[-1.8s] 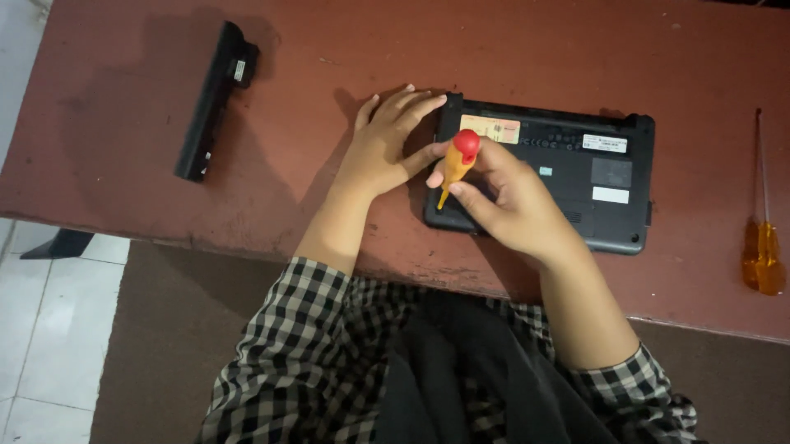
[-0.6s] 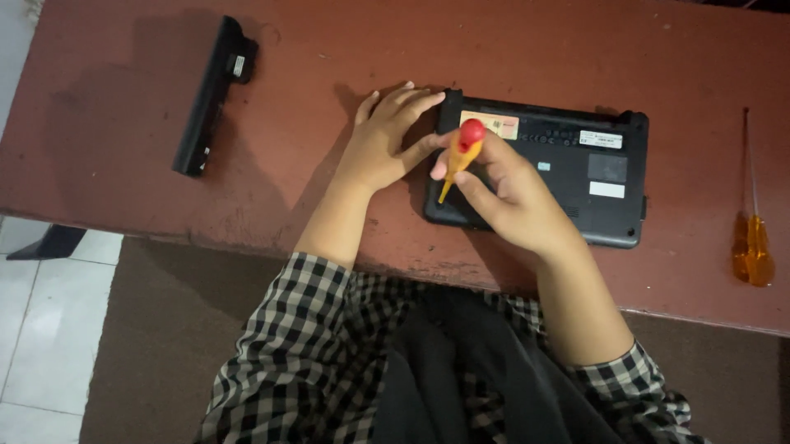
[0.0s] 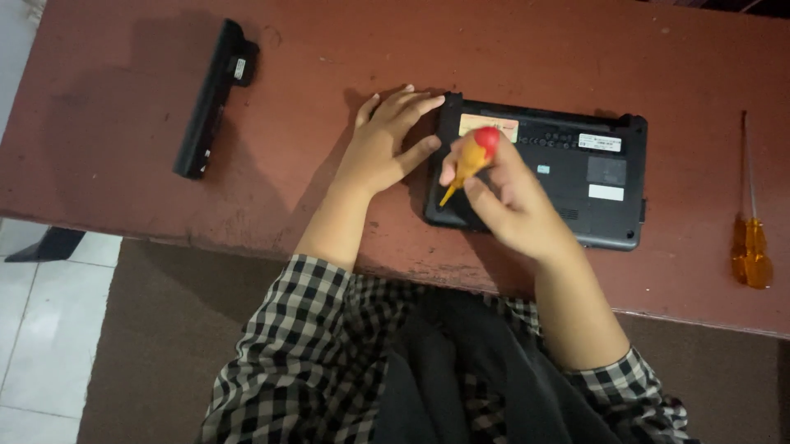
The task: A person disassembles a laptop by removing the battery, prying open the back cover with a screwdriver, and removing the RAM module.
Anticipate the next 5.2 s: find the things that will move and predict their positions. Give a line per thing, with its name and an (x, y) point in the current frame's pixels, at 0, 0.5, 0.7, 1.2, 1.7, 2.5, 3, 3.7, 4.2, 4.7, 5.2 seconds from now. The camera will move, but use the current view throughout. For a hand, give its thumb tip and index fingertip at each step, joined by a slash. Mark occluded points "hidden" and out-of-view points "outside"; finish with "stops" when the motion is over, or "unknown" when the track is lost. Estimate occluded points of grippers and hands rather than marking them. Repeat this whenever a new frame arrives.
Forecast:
yellow screwdriver with red cap: (469, 162) (473, 158) (487, 172) (488, 168) (454, 163) (474, 171) (478, 171) (564, 155) (693, 171) (755, 192) (767, 190)
left hand: (442, 138)/(444, 96) (440, 139)/(442, 98) (439, 138)/(442, 100) (440, 137)/(441, 99) (439, 136)/(441, 100) (437, 138)/(439, 104) (437, 138)/(441, 102) (470, 223)/(471, 152) (312, 102)/(318, 112) (242, 108)/(241, 102) (367, 121)/(364, 105)
right hand: (462, 179)/(453, 144) (466, 177)/(461, 144) (466, 186)/(469, 170) (478, 185)/(468, 176) (460, 182)/(447, 161) (457, 188)/(455, 174) (466, 184)/(456, 168) (531, 156)/(560, 139) (658, 164)/(707, 149) (736, 178)/(775, 180) (755, 175)/(784, 173)

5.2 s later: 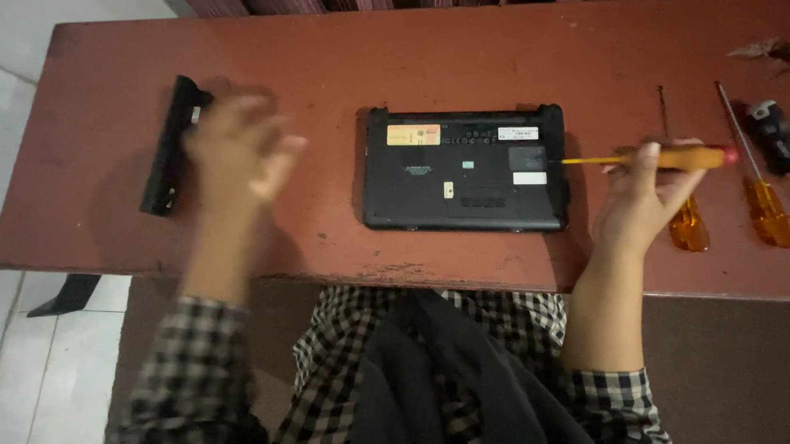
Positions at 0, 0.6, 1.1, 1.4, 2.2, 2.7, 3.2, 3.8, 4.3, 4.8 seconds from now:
yellow screwdriver with red cap: (660, 158) (622, 165) (601, 174) (659, 191) stops
black and grey handled screwdriver: (774, 138) (774, 138) (774, 138) (774, 138) (700, 139) (660, 139) (642, 140) (622, 140) (653, 172) (631, 193)
left hand: (295, 145)/(294, 131) (483, 217)/(481, 187) (474, 221)/(472, 191) (473, 220)/(470, 195) (472, 219)/(471, 191) (473, 224)/(469, 191) (474, 222)/(469, 189) (475, 221)/(469, 188) (471, 223)/(467, 190) (467, 222)/(466, 193)
right hand: (649, 146)/(675, 140) (599, 157)/(644, 140) (593, 173)/(592, 165) (645, 194)/(646, 168) outside (581, 170)/(581, 178) (563, 171)/(571, 182) (549, 171)/(564, 184) (583, 180)/(593, 190) (552, 200)/(564, 202)

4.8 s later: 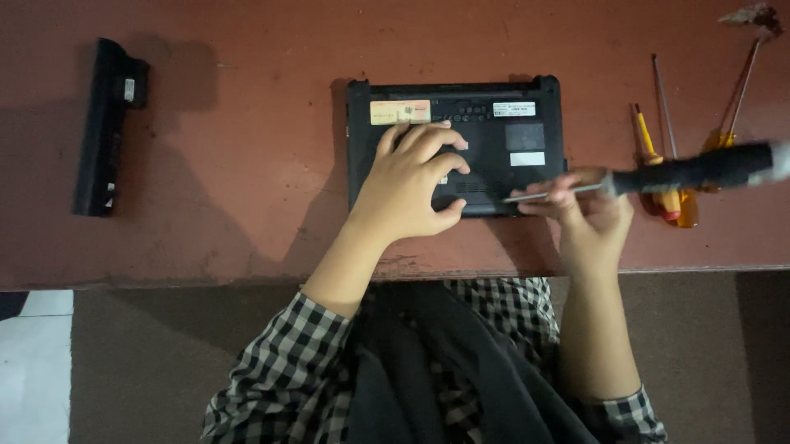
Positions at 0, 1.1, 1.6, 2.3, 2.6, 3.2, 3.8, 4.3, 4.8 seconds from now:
black and grey handled screwdriver: (648, 179) (508, 317) (566, 309) (600, 226) (597, 184) (527, 313) (631, 259) (666, 257) (670, 256)
left hand: (459, 206)/(457, 175) (462, 207)/(461, 171) (450, 204)/(459, 171) (439, 212)/(453, 171) (439, 211)/(454, 172) (446, 212)/(458, 174) (443, 205)/(455, 169) (440, 198)/(447, 192) (426, 176)/(435, 195)
right hand: (552, 182)/(561, 182) (475, 249)/(483, 245) (484, 237)/(500, 237) (488, 205)/(516, 203) (494, 192)/(515, 191) (475, 238)/(482, 233) (548, 214)/(576, 223) (602, 199)/(628, 216) (606, 200)/(631, 216)

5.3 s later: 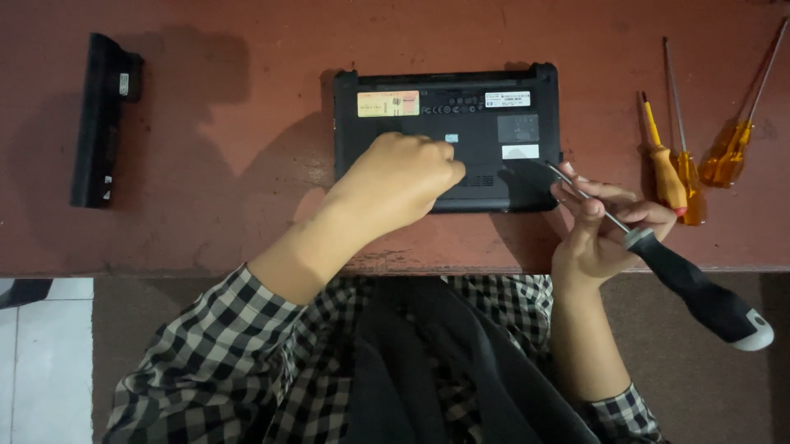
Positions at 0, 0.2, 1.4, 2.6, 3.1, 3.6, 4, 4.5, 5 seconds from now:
black and grey handled screwdriver: (660, 258) (662, 258) (684, 245) (684, 238) (689, 240) (686, 237) stops
left hand: (411, 173)/(423, 191) (462, 209)/(454, 171) (439, 182)/(459, 179) (455, 165)/(463, 164) (445, 184)/(455, 180) (464, 173)/(475, 174) (494, 174)/(500, 168) (509, 146)/(505, 168) (513, 130)/(509, 156)
right hand: (590, 196)/(623, 214) (592, 197)/(622, 214) (617, 192)/(641, 204) (627, 186)/(634, 192) (628, 187)/(637, 194) (627, 184)/(642, 189) (624, 184)/(633, 190) (630, 185)/(644, 194) (621, 185)/(633, 193)

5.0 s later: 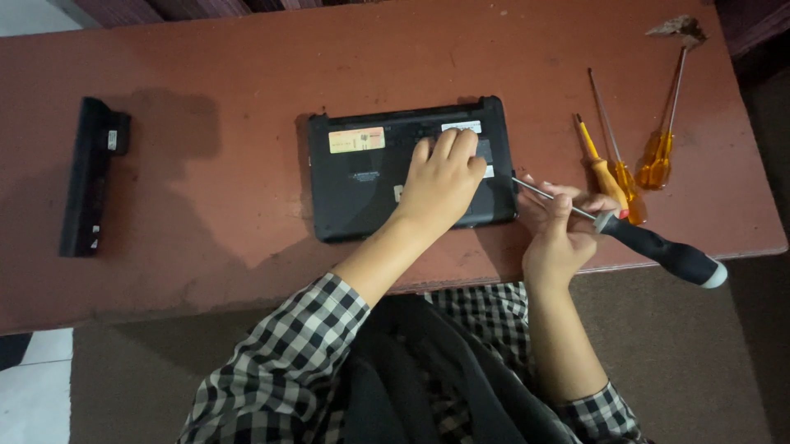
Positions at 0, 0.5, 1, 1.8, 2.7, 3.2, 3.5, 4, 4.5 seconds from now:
black and grey handled screwdriver: (622, 232) (625, 230) (625, 229) (625, 227) (626, 221) (542, 163) (557, 163) stops
small black RAM cover panel: hidden hidden (442, 182) (181, 190) (116, 192) stops
left hand: (467, 154)/(466, 177) (458, 209)/(458, 182) (442, 194)/(453, 176) (160, 213)/(186, 210) (180, 226)/(155, 207) (398, 245)/(392, 221) (416, 240)/(409, 206) (418, 243)/(414, 199) (422, 236)/(406, 187)
right hand: (567, 194)/(579, 200) (568, 194)/(583, 200) (569, 195)/(585, 202) (568, 193)/(562, 195) (573, 195)/(578, 190) (538, 189)/(548, 183) (488, 206)/(471, 194) (478, 204)/(464, 200) (489, 196)/(489, 190)

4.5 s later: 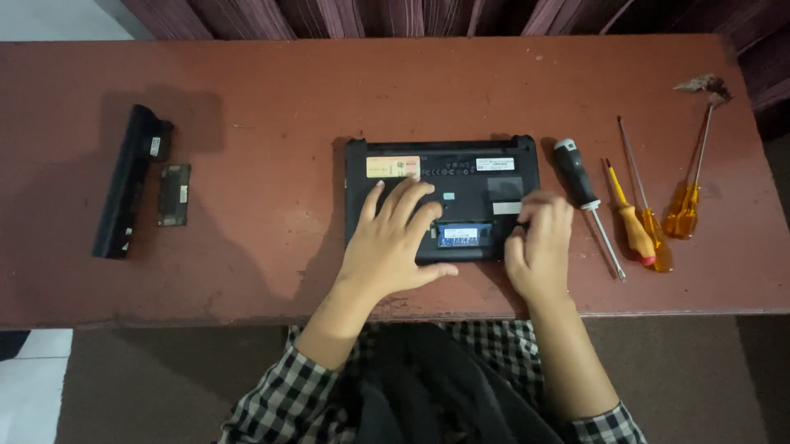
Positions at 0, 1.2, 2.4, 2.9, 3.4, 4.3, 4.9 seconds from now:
black HP laptop: (443, 201) (443, 201) (403, 210) (408, 173) (546, 199) (414, 223) (405, 226)
left hand: (451, 263)/(440, 214) (152, 193)/(153, 195) (355, 252)/(301, 191) (452, 295)/(360, 238) (494, 299)/(531, 253) (357, 304)/(327, 204) (361, 304)/(310, 207)
right hand: (519, 229)/(522, 223) (526, 223)/(530, 220) (422, 306)/(478, 208) (429, 324)/(442, 250) (600, 268)/(638, 227) (481, 295)/(511, 252) (427, 294)/(397, 270)

